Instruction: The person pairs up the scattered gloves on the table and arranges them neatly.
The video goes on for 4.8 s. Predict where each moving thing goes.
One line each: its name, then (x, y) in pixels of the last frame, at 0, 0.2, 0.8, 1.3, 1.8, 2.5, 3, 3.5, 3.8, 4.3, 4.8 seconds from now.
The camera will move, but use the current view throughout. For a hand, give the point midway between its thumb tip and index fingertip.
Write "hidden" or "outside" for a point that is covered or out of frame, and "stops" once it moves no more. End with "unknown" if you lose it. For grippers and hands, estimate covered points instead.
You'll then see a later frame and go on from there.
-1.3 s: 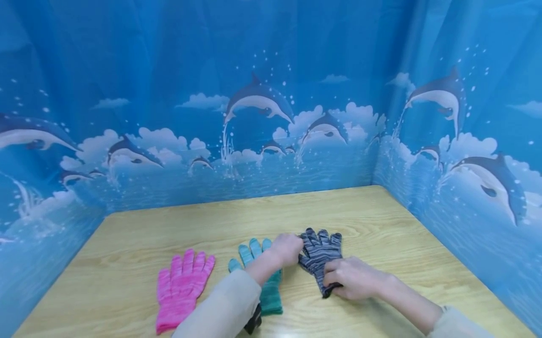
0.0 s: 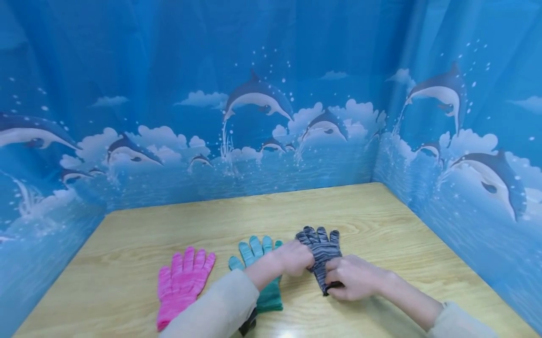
left hand: (301, 268) (304, 270) (332, 290) (332, 294) (332, 295) (335, 301) stops
right hand: (328, 291) (326, 282) (344, 235) (338, 235) (339, 235) (337, 235) (336, 233) (338, 236) (342, 236) (322, 229) (327, 228)

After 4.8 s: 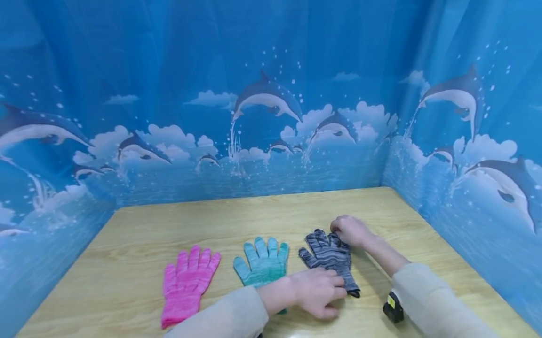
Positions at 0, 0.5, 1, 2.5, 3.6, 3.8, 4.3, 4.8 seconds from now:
right hand: (334, 232) (331, 235) (332, 242) (320, 235) (312, 237) (310, 236) (310, 236) (306, 238)

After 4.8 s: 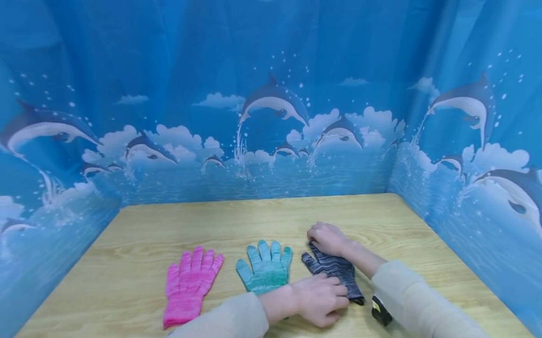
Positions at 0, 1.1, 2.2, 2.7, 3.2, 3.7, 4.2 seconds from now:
left hand: (338, 314) (343, 311) (321, 283) (321, 273) stops
right hand: (310, 242) (314, 256) (330, 257) (335, 245) (335, 244) (324, 244) (322, 245)

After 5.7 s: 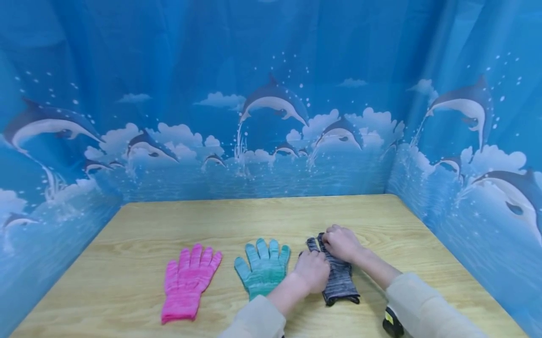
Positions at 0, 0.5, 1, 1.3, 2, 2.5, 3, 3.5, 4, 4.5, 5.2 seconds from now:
left hand: (325, 272) (325, 272) (325, 272) (325, 269) (325, 253) (326, 252) (324, 241) (323, 239) (326, 235) (327, 237) (324, 246)
right hand: (326, 244) (324, 249) (325, 249) (327, 249) (335, 239) (341, 240) (337, 246) stops

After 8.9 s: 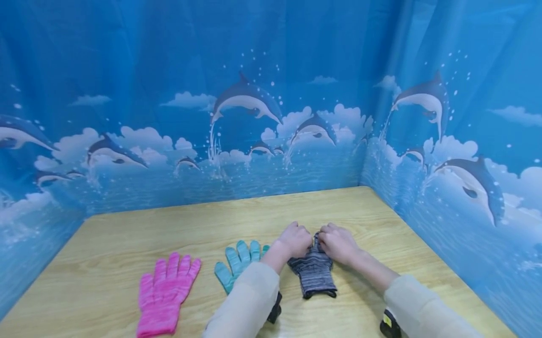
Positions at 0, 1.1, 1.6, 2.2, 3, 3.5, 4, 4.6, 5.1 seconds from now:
left hand: (305, 250) (309, 250) (310, 251) (320, 255) (324, 259) (324, 264) (327, 265) (304, 243) (293, 238)
right hand: (322, 244) (319, 248) (320, 248) (329, 240) (333, 241) (332, 248) (332, 250) (327, 241) (310, 248)

